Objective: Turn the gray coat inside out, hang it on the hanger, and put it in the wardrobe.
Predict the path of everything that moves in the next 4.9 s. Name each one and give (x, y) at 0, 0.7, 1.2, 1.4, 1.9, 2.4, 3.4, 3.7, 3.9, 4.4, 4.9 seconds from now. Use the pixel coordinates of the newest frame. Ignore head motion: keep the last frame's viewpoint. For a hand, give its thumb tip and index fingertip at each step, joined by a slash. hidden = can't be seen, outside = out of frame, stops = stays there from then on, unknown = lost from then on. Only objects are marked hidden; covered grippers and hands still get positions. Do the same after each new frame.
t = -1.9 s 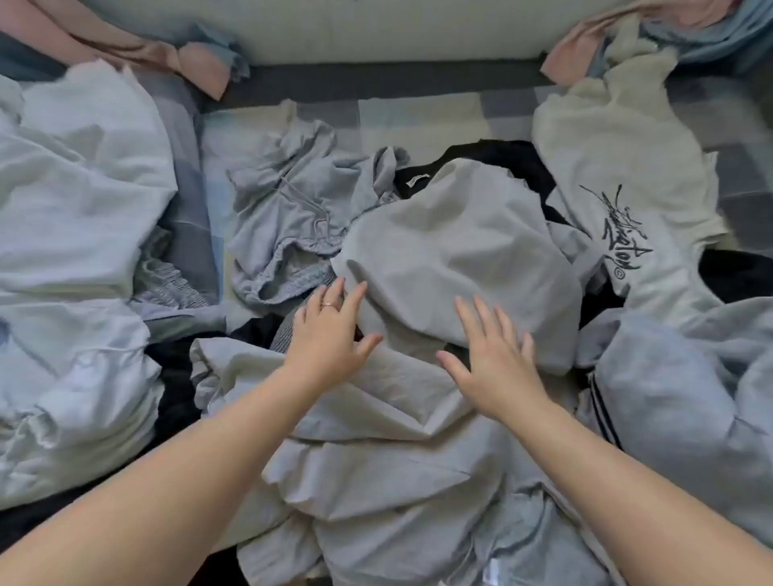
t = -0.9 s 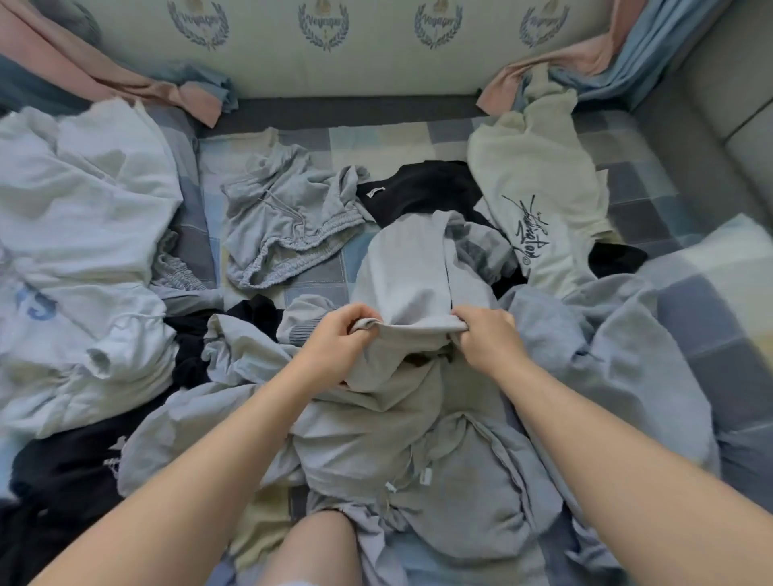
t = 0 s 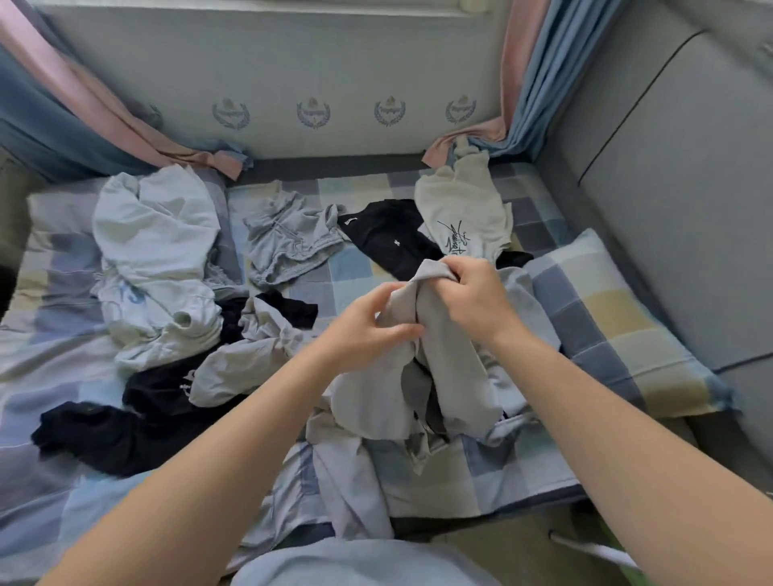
gray coat with black lining: (417, 362) (233, 398) (242, 457) (257, 457) (252, 455) (261, 433) (281, 438) (290, 455) (273, 444) (242, 458) (250, 437)
left hand: (418, 322)/(416, 293) (196, 274)/(214, 263) (191, 312)/(190, 298) (279, 440)/(285, 418) (260, 303)/(264, 325) (251, 393)/(247, 288) (232, 282)/(253, 312) (312, 462)/(312, 411) (262, 370)/(282, 367) (232, 301)/(252, 312) (194, 257)/(205, 256)
right hand: (437, 279)/(439, 294) (307, 395)/(305, 391) (283, 310)/(280, 335) (274, 231)/(255, 252) (248, 411)/(280, 326) (276, 311)/(261, 300) (334, 361)/(336, 380) (330, 288)/(314, 296) (337, 290)/(326, 278) (227, 430)/(269, 391) (294, 403)/(285, 434)

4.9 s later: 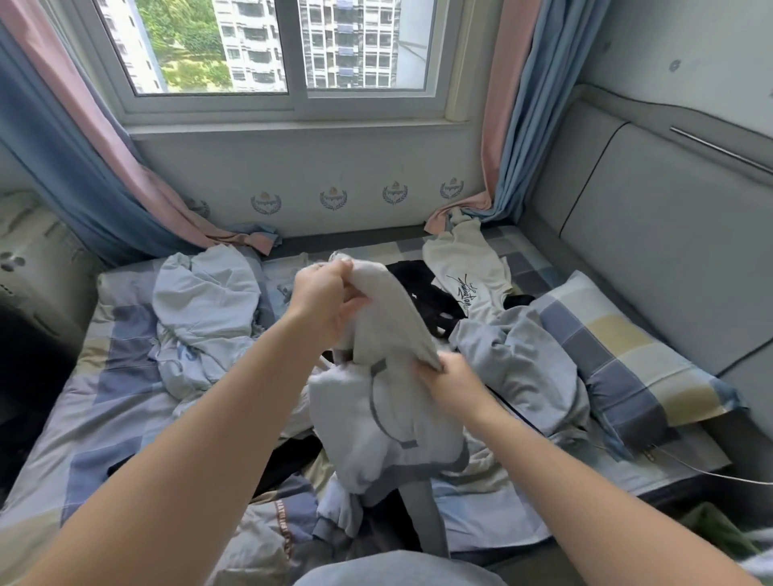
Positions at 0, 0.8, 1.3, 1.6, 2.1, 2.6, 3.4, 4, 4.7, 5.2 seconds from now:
gray coat with black lining: (386, 393) (430, 360) (418, 347) (395, 367) (391, 378) (390, 372) (431, 360) (378, 386) (391, 382) (410, 407)
left hand: (349, 263)/(354, 264) (433, 342)/(426, 330) (372, 246)/(393, 246) (366, 223)/(389, 220) (385, 215)/(408, 219) (334, 236)/(358, 230) (433, 345)/(435, 354) (397, 211)/(406, 224) (379, 210)/(388, 218) (477, 365)/(440, 311)
right hand: (413, 367)/(417, 382) (473, 215)/(453, 216) (473, 193)/(459, 195) (400, 289)/(410, 272) (396, 319)/(411, 314) (457, 296)/(461, 316) (462, 186)/(444, 199) (384, 307)/(401, 306) (465, 364)/(464, 371) (457, 286)/(445, 275)

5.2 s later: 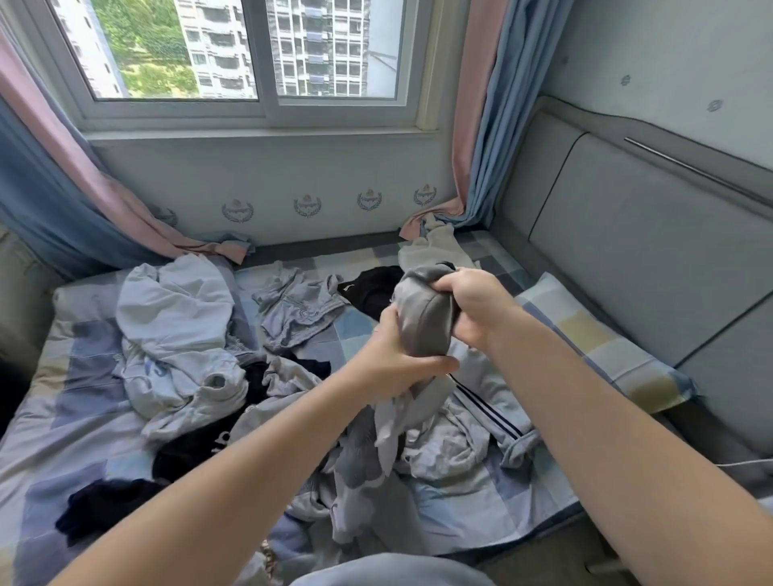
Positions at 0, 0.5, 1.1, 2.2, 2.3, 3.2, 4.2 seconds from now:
gray coat with black lining: (393, 411) (343, 398) (360, 384) (357, 394) (356, 395) (417, 380) (393, 386)
left hand: (456, 366)/(418, 315) (326, 253)/(354, 247) (318, 233)/(323, 244) (369, 257)/(375, 273) (370, 251)/(380, 263) (336, 296)/(337, 305) (322, 277)/(310, 283)
right hand: (435, 290)/(422, 280) (405, 300)/(412, 278) (408, 343)/(413, 363) (368, 366)/(372, 342) (367, 370)/(365, 351) (451, 256)/(439, 277) (464, 341)/(469, 343)

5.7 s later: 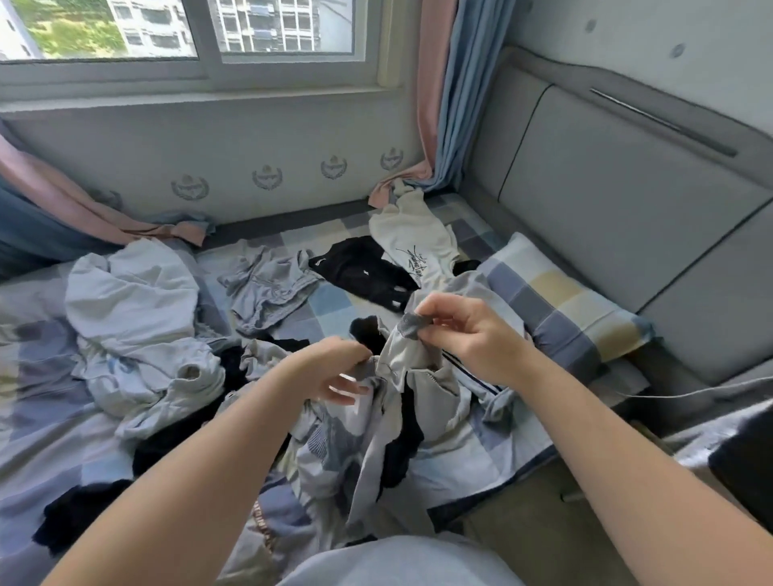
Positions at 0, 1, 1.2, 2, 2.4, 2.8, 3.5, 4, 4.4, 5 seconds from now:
gray coat with black lining: (380, 417) outside outside hidden hidden hidden hidden hidden hidden hidden
left hand: (367, 358)/(368, 370) outside outside unknown
right hand: (420, 329)/(412, 331) outside outside unknown

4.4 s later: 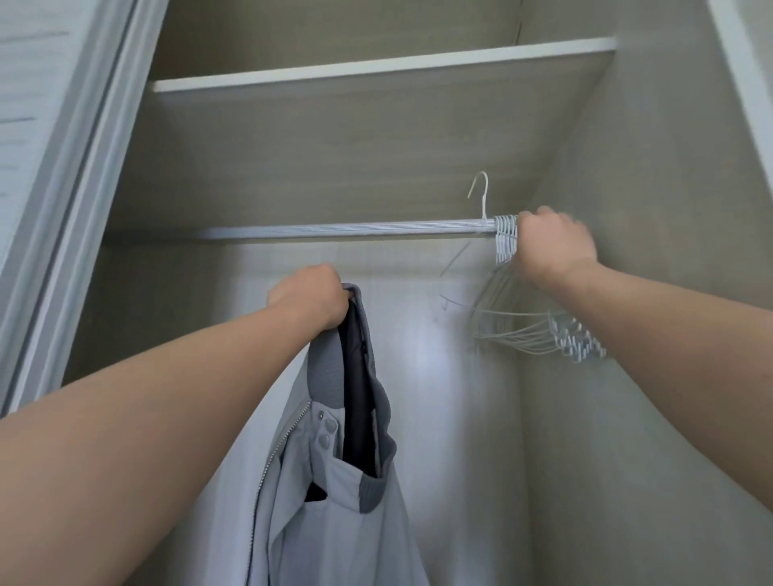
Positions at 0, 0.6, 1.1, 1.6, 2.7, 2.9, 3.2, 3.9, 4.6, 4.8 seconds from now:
gray coat with black lining: (332, 471) (291, 563) outside hidden hidden hidden hidden hidden hidden hidden
white wire hanger: (495, 266) (513, 363) outside hidden hidden hidden hidden hidden hidden hidden
left hand: (340, 289)/(329, 301) (286, 306)/(283, 339) (322, 341)/(327, 379) unknown
right hand: (525, 248)/(528, 231) (547, 304)/(571, 316) outside unknown

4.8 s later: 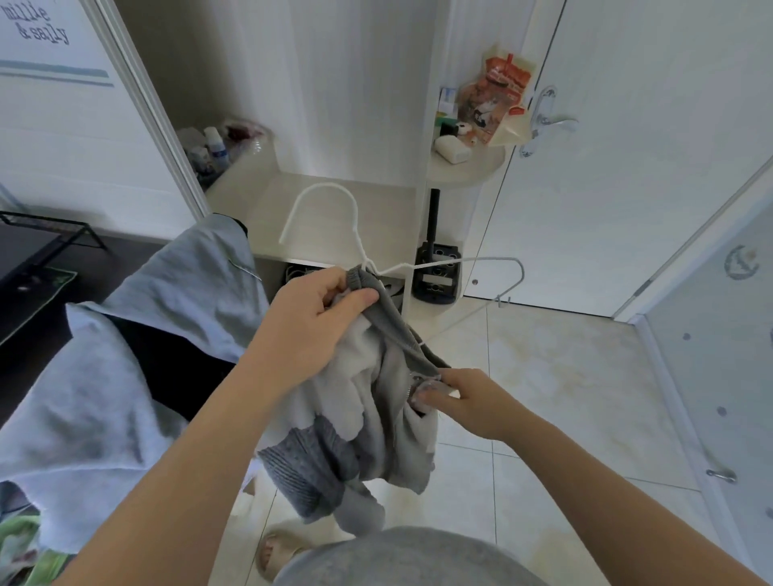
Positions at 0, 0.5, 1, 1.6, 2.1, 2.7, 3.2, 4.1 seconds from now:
gray coat with black lining: (362, 399) (360, 395) (413, 396) (412, 379) (403, 375) (405, 372) (388, 394) (387, 340)
white wire hanger: (393, 284) (362, 307) (417, 300) (443, 279) (441, 295) (472, 278) (457, 304) (379, 232)
left hand: (372, 289)/(362, 312) (341, 314)/(312, 340) (404, 317)/(393, 335) (341, 276)/(357, 280) (320, 269)/(335, 274) (314, 304)/(303, 312) (334, 289)/(337, 285) (292, 263)/(294, 275)
right hand: (420, 390)/(430, 402) (497, 323)/(496, 327) (467, 319)/(474, 326) (457, 312)/(457, 286) (437, 289)/(478, 317) (474, 257)/(511, 290) (441, 289)/(467, 324) (512, 299)/(516, 300)

